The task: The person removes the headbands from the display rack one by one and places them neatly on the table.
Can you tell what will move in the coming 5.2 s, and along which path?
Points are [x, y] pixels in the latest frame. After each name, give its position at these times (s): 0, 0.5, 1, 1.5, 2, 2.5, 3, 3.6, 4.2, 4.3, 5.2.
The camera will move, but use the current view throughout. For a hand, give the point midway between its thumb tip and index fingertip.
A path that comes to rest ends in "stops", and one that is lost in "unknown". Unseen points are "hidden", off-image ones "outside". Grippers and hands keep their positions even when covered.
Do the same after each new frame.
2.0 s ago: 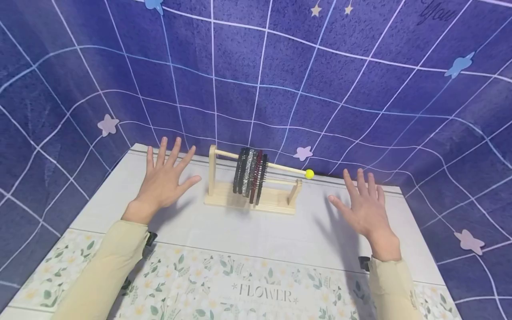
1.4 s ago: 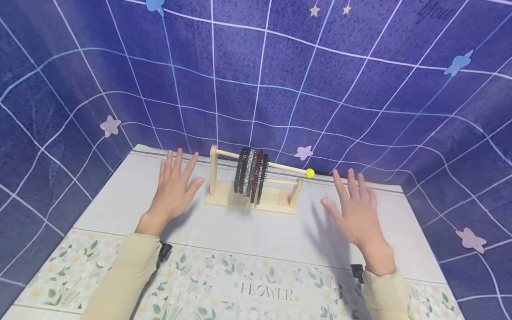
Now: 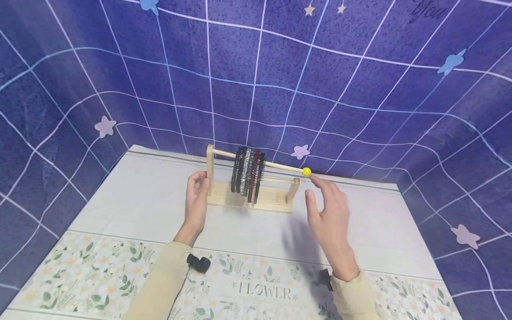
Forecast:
black toothed headband: [259, 177] [259, 177] [259, 177] [259, 177] [260, 177] [262, 176] [267, 175] [275, 166] [280, 159] [282, 158] [300, 154]
right hand: [304, 183] [284, 184] [269, 180] [258, 174] [255, 175] [256, 175] [262, 173] [273, 168] [281, 164] [283, 163] [303, 160]

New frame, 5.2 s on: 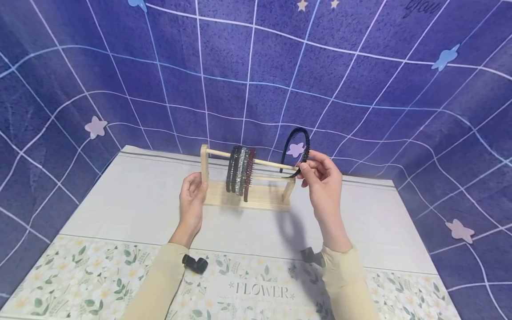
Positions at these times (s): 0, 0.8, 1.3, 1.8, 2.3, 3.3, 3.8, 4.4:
black toothed headband: [295, 152] [316, 157] [323, 167] [324, 172] [323, 183] [313, 192] [309, 194] [309, 196]
right hand: [298, 159] [318, 163] [321, 176] [327, 184] [328, 194] [319, 208] [316, 209] [314, 210]

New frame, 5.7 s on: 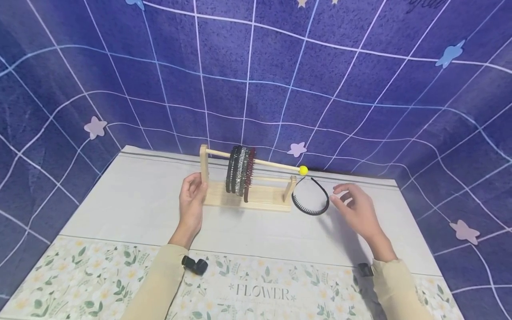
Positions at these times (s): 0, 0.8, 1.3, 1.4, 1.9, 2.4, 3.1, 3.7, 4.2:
right hand: [328, 195] [312, 191] [291, 192] [287, 192] [266, 193] [252, 187] [244, 179] stops

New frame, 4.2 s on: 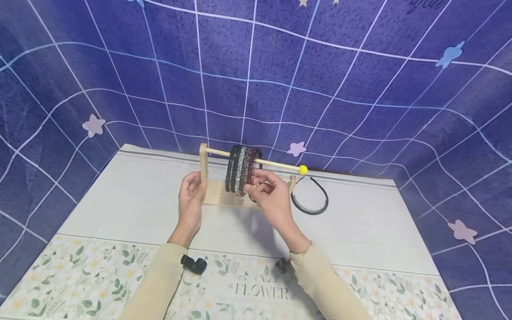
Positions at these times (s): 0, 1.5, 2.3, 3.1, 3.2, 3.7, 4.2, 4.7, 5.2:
dark red headband: [253, 172] [275, 160] [291, 152] [309, 150] [312, 151] [324, 158] [342, 165] [351, 172] [353, 175]
right hand: [243, 181] [275, 164] [293, 158] [312, 156] [314, 157] [322, 166] [330, 177] [343, 186] [352, 188]

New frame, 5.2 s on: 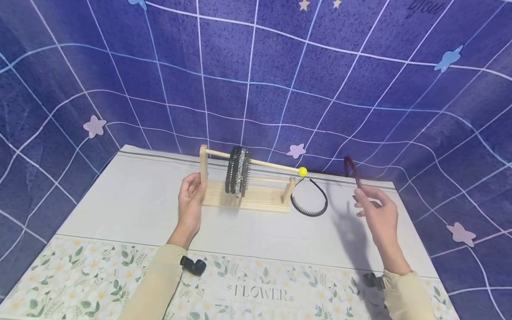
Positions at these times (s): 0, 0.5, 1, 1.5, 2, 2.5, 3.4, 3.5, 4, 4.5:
dark red headband: [353, 177] [350, 187] [352, 192] [355, 196] [351, 201] stops
right hand: [351, 190] [355, 202] [357, 210] [362, 213] [361, 218] [356, 219] [355, 219] [355, 218] [365, 209] [364, 205]

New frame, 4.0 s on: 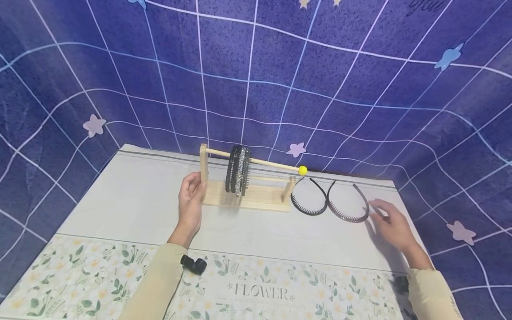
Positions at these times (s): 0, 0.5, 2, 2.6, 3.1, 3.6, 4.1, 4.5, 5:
right hand: [365, 208] [364, 204] [313, 196] [287, 194] [267, 189] [255, 182] [244, 175] stops

